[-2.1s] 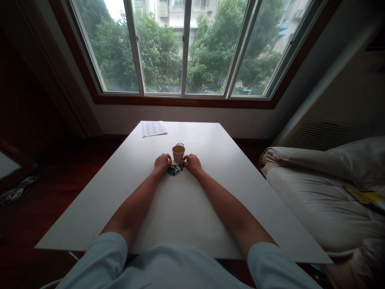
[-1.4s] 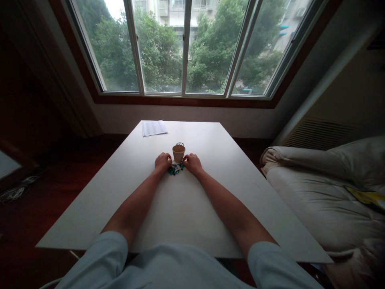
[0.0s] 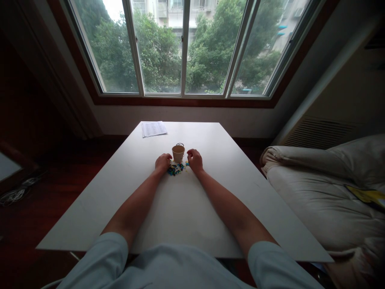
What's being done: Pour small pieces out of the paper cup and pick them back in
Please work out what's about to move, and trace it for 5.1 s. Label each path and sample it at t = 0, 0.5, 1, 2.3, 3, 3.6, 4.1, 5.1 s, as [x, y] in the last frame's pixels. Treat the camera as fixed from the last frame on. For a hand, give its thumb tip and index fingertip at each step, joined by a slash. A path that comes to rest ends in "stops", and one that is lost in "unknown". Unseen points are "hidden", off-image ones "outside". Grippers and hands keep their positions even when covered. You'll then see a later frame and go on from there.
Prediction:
small plastic piece: hidden hidden hidden [171, 160] [170, 158] [172, 151] [174, 148] hidden
left hand: [169, 159]/[172, 159] [170, 160]/[171, 159] [168, 158]/[171, 158] [170, 161]/[172, 160] [170, 158]/[171, 158] [172, 150]/[172, 149] [173, 148]/[173, 148] [172, 161]/[172, 160]
right hand: [191, 156]/[187, 154] [188, 153]/[185, 147] [186, 154]/[185, 147] [193, 163]/[191, 163] stops

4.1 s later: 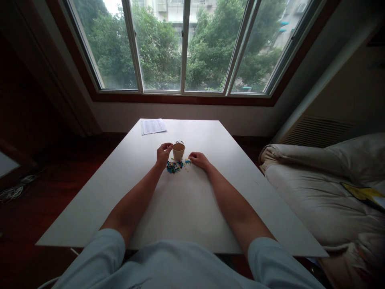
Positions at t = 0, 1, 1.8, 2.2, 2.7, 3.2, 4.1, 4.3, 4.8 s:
small plastic piece: hidden hidden hidden hidden [171, 158] [169, 155] [169, 154] [169, 152] [170, 150]
left hand: [172, 146]/[172, 145] [171, 158]/[172, 157] [170, 158]/[171, 158] [172, 159]/[172, 158] [170, 159]/[171, 158] [169, 155]/[169, 155] [169, 154]/[169, 154] stops

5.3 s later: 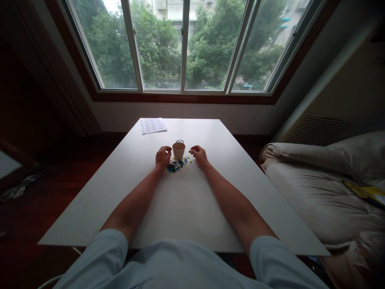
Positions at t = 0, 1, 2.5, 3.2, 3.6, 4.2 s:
right hand: [192, 151]/[191, 150] [192, 145]/[189, 143] [195, 156]/[194, 156] [210, 162]/[209, 160] [211, 161]/[211, 159] [192, 146]/[192, 144]

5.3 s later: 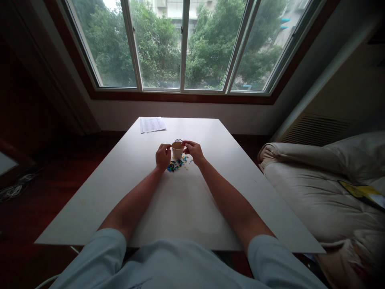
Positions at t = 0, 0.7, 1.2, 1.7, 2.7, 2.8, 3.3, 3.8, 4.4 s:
left hand: [169, 149]/[172, 147] [170, 149]/[173, 146] [172, 150]/[175, 143] [171, 150]/[174, 143] [168, 155]/[171, 155] stops
right hand: [185, 145]/[183, 143] [197, 148]/[195, 147] [192, 153]/[189, 152] [190, 155]/[187, 155] [188, 159]/[184, 159] stops

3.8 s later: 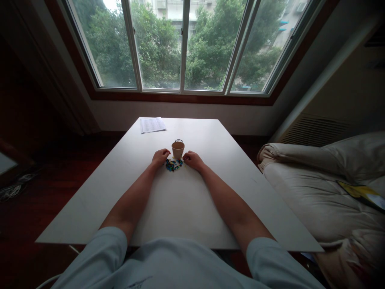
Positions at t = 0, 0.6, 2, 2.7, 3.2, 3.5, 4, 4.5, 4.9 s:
small plastic piece: [183, 158] [183, 158] [184, 145] hidden hidden hidden hidden hidden hidden
left hand: [168, 154]/[170, 154] [169, 154]/[170, 154] [169, 154]/[171, 155] [168, 154]/[170, 155] [166, 154]/[165, 153] [168, 157]/[166, 153] [169, 164]/[168, 150] [168, 158]/[166, 156] [167, 161]/[167, 160]
right hand: [187, 161]/[184, 160] [186, 161]/[183, 160] [185, 152]/[182, 145] [185, 152]/[182, 147] [185, 154]/[182, 154] [175, 164]/[175, 164] [174, 169]/[171, 167] [175, 167]/[173, 165] [176, 163]/[174, 163]

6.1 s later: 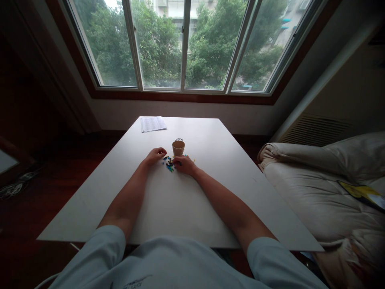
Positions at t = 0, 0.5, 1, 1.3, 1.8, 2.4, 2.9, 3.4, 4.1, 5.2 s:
small plastic piece: [166, 153] [166, 152] [169, 150] [167, 147] [170, 146] [171, 144] [172, 144] [175, 145] hidden hidden
small plastic piece: hidden hidden hidden [170, 164] [175, 153] [188, 145] [180, 145] [182, 144] hidden hidden
left hand: [166, 155]/[167, 154] [166, 153]/[166, 153] [169, 152]/[170, 150] [168, 148]/[169, 146] [170, 146]/[170, 146] [170, 145]/[171, 144] [172, 145]/[172, 143] [176, 147]/[176, 146] [170, 149]/[171, 148] [179, 162]/[177, 163]
right hand: [176, 165]/[174, 164] [172, 171]/[173, 169] [171, 171]/[170, 171] [171, 170]/[170, 170] [177, 156]/[175, 157] [189, 149]/[186, 144] [184, 152]/[179, 145] [185, 151]/[182, 146] [184, 161]/[181, 160] [184, 160]/[182, 159]

